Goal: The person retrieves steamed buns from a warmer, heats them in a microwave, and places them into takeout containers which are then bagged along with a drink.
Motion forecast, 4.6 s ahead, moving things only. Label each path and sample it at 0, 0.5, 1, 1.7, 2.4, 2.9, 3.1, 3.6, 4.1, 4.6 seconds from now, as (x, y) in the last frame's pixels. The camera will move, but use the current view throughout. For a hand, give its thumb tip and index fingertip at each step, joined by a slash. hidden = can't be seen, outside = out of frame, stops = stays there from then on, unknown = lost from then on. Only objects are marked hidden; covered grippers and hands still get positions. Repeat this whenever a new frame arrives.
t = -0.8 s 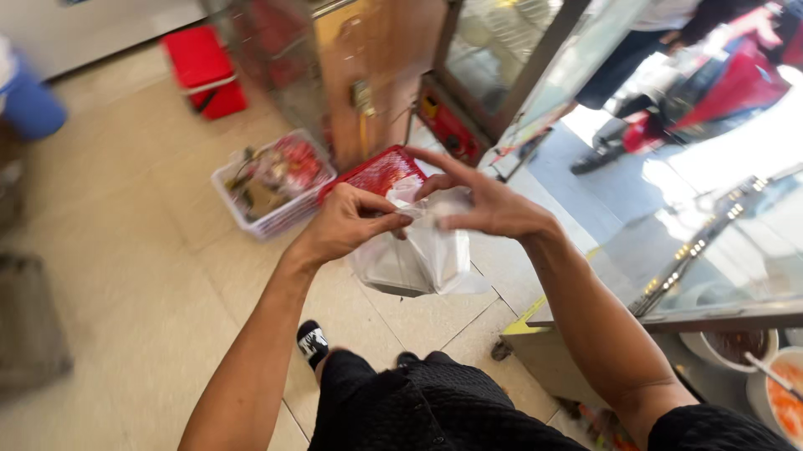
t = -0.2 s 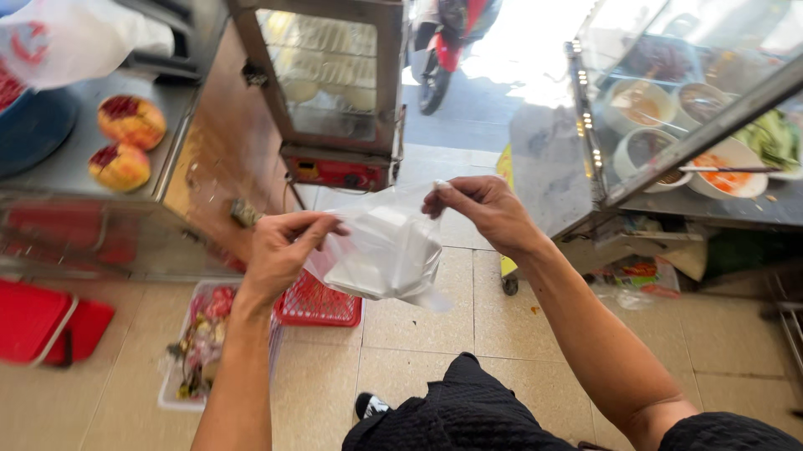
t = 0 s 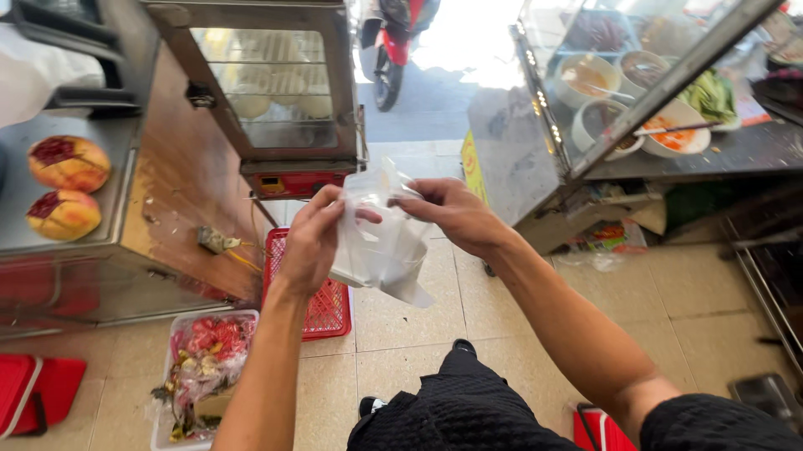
white takeout box in clear plastic bag: (380, 246) (447, 241) (418, 205) (180, 259) outside outside outside outside (76, 379) (277, 339)
cup of pink juice in plastic carrier bag: hidden hidden outside outside outside outside outside outside outside (34, 407)
left hand: (339, 205)/(351, 205) (453, 195)/(451, 152) (419, 157)/(398, 106) outside outside outside outside outside outside (116, 343)/(157, 290)
right hand: (408, 198)/(397, 203) (464, 193)/(467, 172) (418, 160)/(414, 161) (149, 190)/(166, 199) outside outside outside outside (104, 329)/(121, 332) (284, 303)/(293, 274)

